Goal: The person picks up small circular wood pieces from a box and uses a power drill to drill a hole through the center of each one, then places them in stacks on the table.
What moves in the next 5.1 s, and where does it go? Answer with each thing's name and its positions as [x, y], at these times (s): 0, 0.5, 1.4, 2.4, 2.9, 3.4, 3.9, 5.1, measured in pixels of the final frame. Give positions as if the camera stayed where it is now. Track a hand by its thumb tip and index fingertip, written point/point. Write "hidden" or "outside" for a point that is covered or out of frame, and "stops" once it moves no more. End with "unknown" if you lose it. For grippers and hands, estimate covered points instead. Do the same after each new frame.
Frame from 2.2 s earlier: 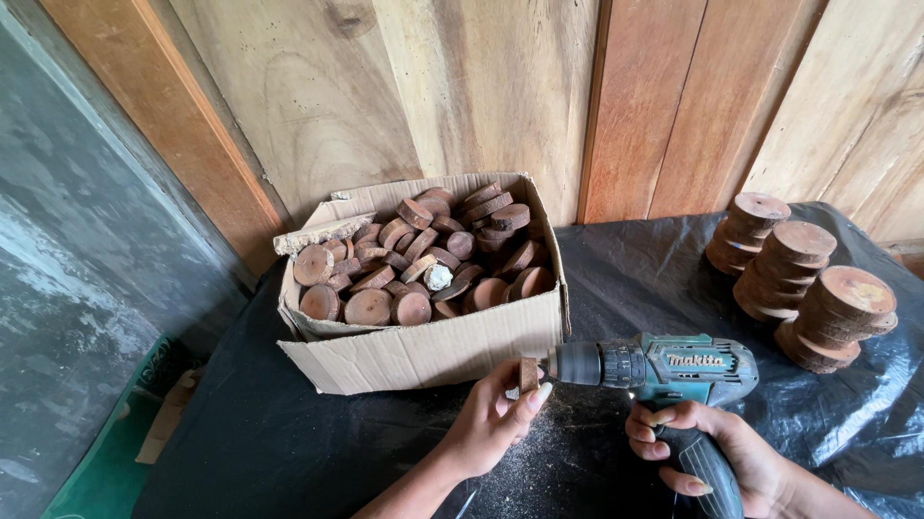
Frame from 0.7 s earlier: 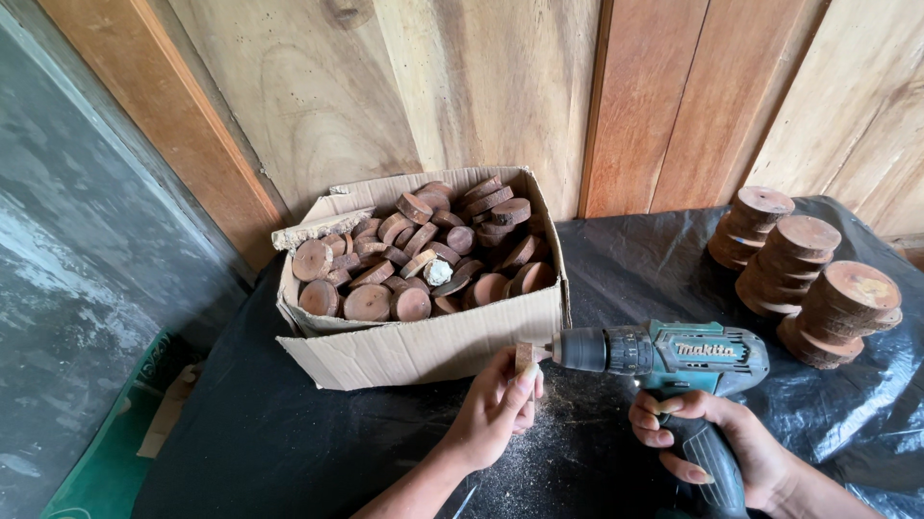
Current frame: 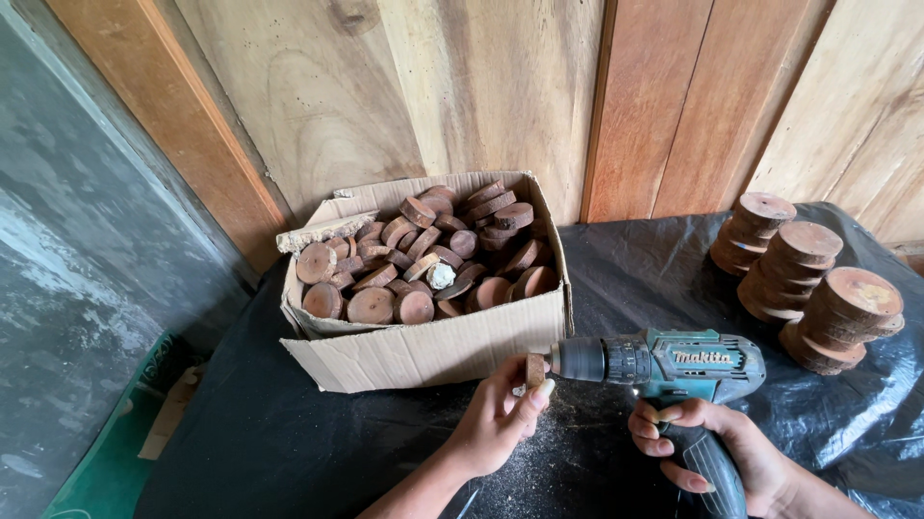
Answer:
teal Makita cordless drill: [689, 371] [694, 370] [689, 372] [696, 368] [677, 367] [670, 365] [670, 373] [684, 367]
round wood slice with bark edge: [536, 371] [523, 363] [536, 370] [476, 364] [513, 382] [510, 388] [504, 371] [519, 379]
left hand: [546, 391]/[551, 388] [530, 381]/[539, 380] [544, 390]/[549, 387] [450, 352]/[506, 367] [491, 354]/[559, 361] [505, 360]/[547, 369] [530, 383]/[535, 377] [498, 364]/[513, 359]
right hand: [667, 419]/[649, 418] [673, 420]/[657, 422] [670, 421]/[649, 421] [679, 409]/[648, 408] [661, 402]/[638, 410] [655, 390]/[635, 420] [666, 402]/[653, 422] [566, 427]/[582, 411]

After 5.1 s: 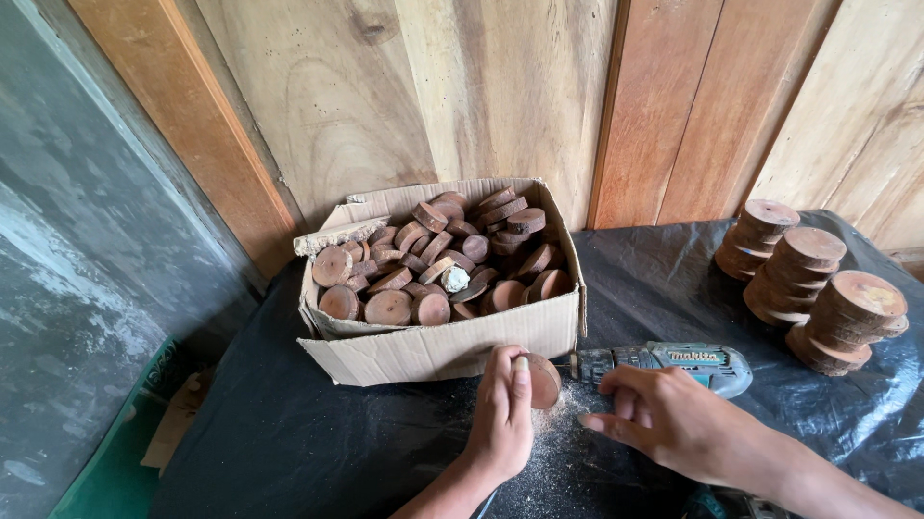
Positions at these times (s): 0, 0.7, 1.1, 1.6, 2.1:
round wood slice with bark edge: [537, 381] [558, 385] [574, 391] [620, 358] [861, 267]
left hand: [517, 365]/[530, 361] [592, 427]/[554, 351] [588, 427]/[569, 360] [567, 398]/[544, 341] [531, 369]/[529, 349]
right hand: [585, 427]/[600, 412] [565, 410]/[573, 410] [583, 428]/[556, 403] [621, 402]/[608, 326] [822, 281]/[880, 264]

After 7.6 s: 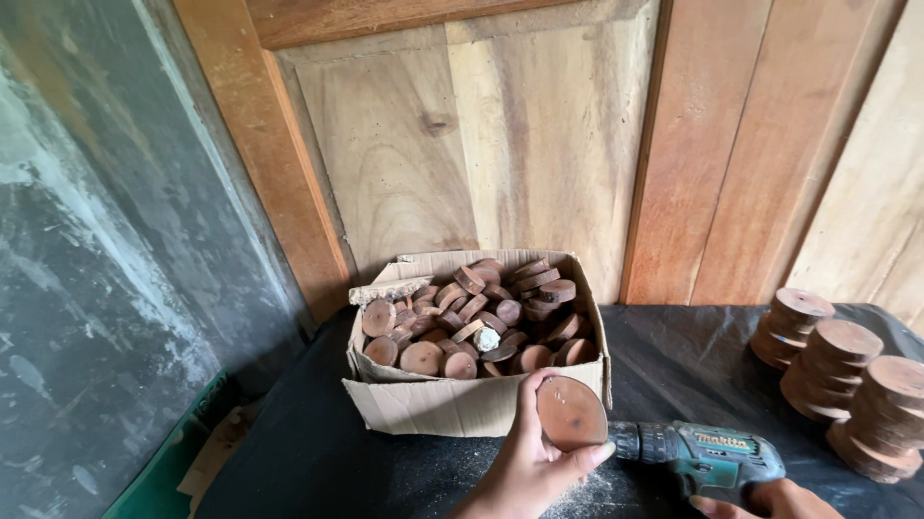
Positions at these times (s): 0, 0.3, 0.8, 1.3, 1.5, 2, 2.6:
round wood slice with dark spot: [572, 412] [565, 423] [570, 419] [574, 439] [572, 440] [557, 449] [554, 418]
left hand: [604, 450]/[562, 378] [615, 467]/[546, 389] [550, 398]/[558, 387] [551, 396]/[565, 410] [538, 394]/[588, 419] [536, 408]/[584, 427] [511, 395]/[583, 411]

